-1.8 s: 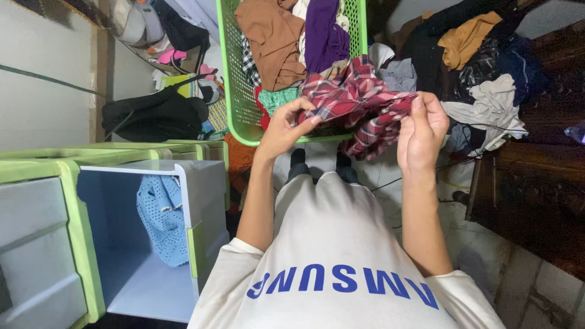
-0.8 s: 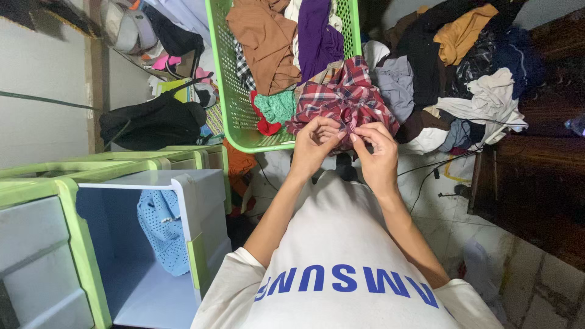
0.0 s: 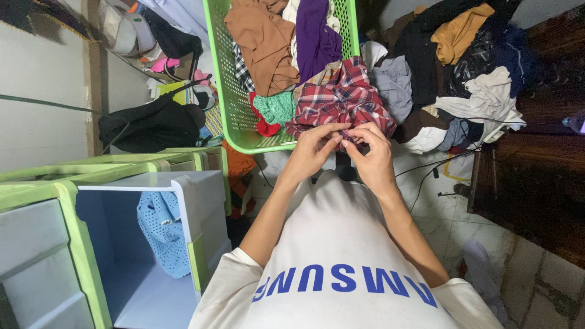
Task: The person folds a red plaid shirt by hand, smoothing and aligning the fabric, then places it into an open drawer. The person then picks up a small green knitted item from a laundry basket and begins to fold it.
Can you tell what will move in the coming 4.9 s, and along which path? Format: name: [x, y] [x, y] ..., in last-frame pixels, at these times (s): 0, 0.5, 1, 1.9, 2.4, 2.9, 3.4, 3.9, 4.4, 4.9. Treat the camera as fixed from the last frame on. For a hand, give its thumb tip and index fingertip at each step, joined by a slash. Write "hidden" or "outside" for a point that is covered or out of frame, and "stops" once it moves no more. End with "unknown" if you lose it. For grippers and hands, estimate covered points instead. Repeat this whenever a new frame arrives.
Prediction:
red plaid shirt: [342, 99] [342, 96] [340, 98] [339, 99] [343, 100] [342, 100] [347, 111] [366, 115] [361, 119] [353, 113]
left hand: [339, 137]/[347, 125] [345, 135]/[341, 129] [347, 139]/[339, 137] [345, 134]/[342, 135] [349, 143]/[343, 133] [339, 136]/[332, 135] [315, 126]/[308, 128] [304, 131]/[307, 129] [322, 157]/[322, 158] [300, 115]/[301, 121]
right hand: [345, 142]/[348, 133] [351, 136]/[352, 130] [353, 137]/[357, 134] [352, 138]/[355, 135] [359, 137]/[360, 135] [351, 144]/[355, 138] [395, 141]/[393, 143] [438, 115]/[429, 116] [443, 108]/[436, 112] [386, 144]/[386, 152]

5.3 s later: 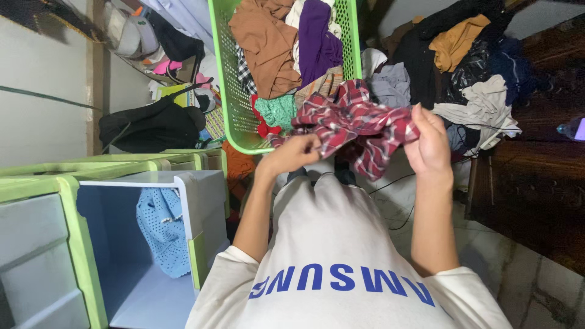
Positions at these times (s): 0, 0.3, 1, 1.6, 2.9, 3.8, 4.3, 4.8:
red plaid shirt: [356, 123] [352, 122] [350, 115] [343, 119] [342, 114] stops
left hand: [318, 152]/[314, 150] [325, 151]/[325, 146] [302, 130]/[301, 120] [322, 144]/[320, 135] [338, 150]/[343, 138] [338, 149]/[338, 145] [344, 148]/[339, 146] [345, 149]/[339, 146]
right hand: [417, 106]/[403, 112] [411, 105]/[395, 110] [366, 135]/[359, 134] [359, 141]/[358, 134] [343, 149]/[345, 142] [344, 152]/[348, 147] [349, 150]/[355, 146] [352, 149]/[356, 145]

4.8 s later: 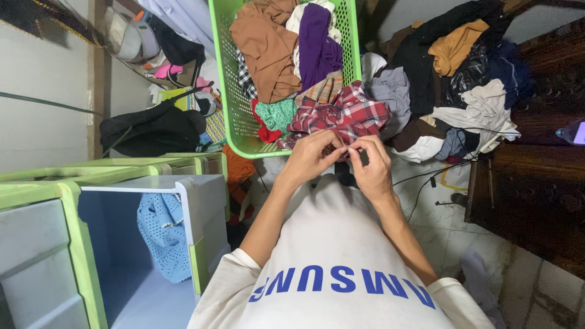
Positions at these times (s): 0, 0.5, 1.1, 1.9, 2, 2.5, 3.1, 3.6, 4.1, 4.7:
red plaid shirt: [342, 113] [343, 113] [344, 116] [344, 118] [345, 117] [341, 118] [342, 113] [340, 87] [333, 94] [333, 93]
left hand: [343, 150]/[337, 147] [340, 145]/[339, 142] [327, 140]/[325, 136] [305, 135]/[302, 144] [304, 138]/[301, 145] [318, 156]/[312, 157] [320, 128]/[320, 134] [312, 140]/[311, 144] [303, 138]/[305, 141] [323, 143]/[323, 143]
right hand: [350, 149]/[354, 145] [345, 152]/[348, 145] [356, 146]/[356, 145] [383, 139]/[380, 134] [386, 137]/[383, 132] [372, 136]/[370, 134] [375, 98]/[369, 102] [370, 134]/[366, 136] [355, 157]/[353, 157] [365, 141]/[362, 141]

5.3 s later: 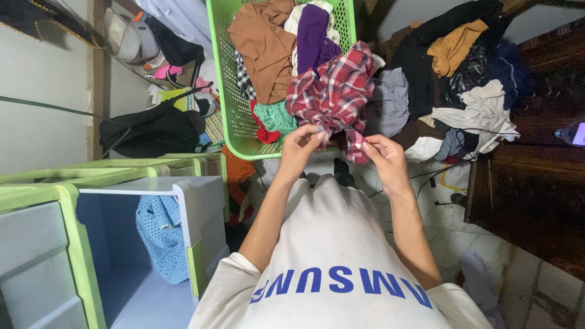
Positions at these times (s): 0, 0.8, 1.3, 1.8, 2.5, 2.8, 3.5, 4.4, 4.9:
left hand: [322, 136]/[324, 133] [333, 144]/[334, 139] [341, 144]/[341, 144] [337, 146]/[336, 131] [343, 154]/[344, 147] [345, 153]/[346, 149] [346, 154]/[346, 153] stops
right hand: [364, 146]/[360, 143] [358, 145]/[361, 141] [351, 145]/[354, 140] [345, 150]/[348, 141] [347, 160]/[350, 151] [351, 157]/[354, 151] [349, 163]/[353, 154] [352, 156]/[355, 152] [353, 155]/[356, 152]

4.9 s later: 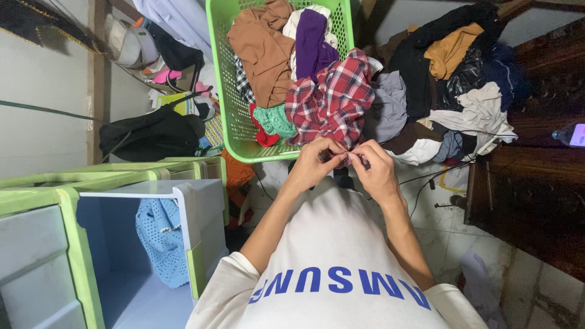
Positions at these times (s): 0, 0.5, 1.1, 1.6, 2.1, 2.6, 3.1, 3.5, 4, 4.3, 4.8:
left hand: [343, 158]/[341, 154] [341, 152]/[340, 143] [343, 151]/[337, 145] [312, 126]/[306, 127] [304, 143]/[301, 149] [327, 166]/[322, 161] [313, 126]/[309, 124] [303, 138]/[307, 129] [325, 140]/[329, 129] [333, 140]/[331, 133] [336, 141]/[333, 134]
right hand: [351, 154]/[354, 152] [350, 159]/[352, 154] [370, 142]/[363, 145] [361, 159]/[359, 158] [395, 136]/[393, 134] [380, 129]/[379, 129] [388, 111]/[384, 111] [391, 128]/[386, 127] [357, 146]/[356, 143] [354, 144]/[357, 142] [353, 142]/[354, 137]

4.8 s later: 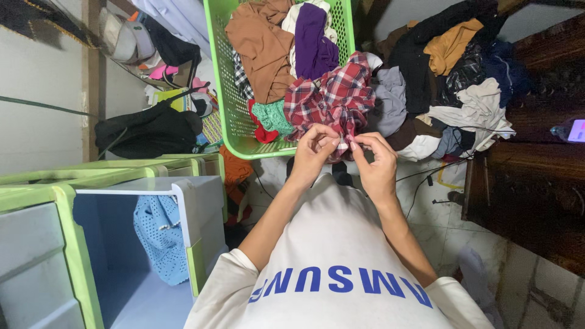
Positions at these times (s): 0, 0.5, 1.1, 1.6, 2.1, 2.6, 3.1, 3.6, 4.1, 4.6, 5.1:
red plaid shirt: [332, 100] [330, 98] [326, 104] [321, 124] [334, 131] [352, 123] [358, 119] [366, 121] [367, 117] [373, 115] [371, 119]
left hand: [336, 142]/[333, 135] [339, 142]/[337, 136] [345, 151]/[348, 149] [362, 183]/[367, 175] [369, 192]/[372, 189] [382, 180]/[386, 178] [392, 177]/[393, 176] [408, 183]/[409, 177] [402, 167]/[407, 163] [399, 164]/[390, 143] [377, 168]/[375, 167]
right hand: [353, 143]/[354, 139] [346, 147]/[349, 140] [351, 154]/[358, 151] [364, 187]/[368, 185] [375, 199]/[381, 196] [395, 188]/[401, 186] [408, 179]/[413, 179] [415, 178]/[420, 179] [409, 174]/[409, 173] [415, 162]/[403, 164] [423, 155]/[411, 153]

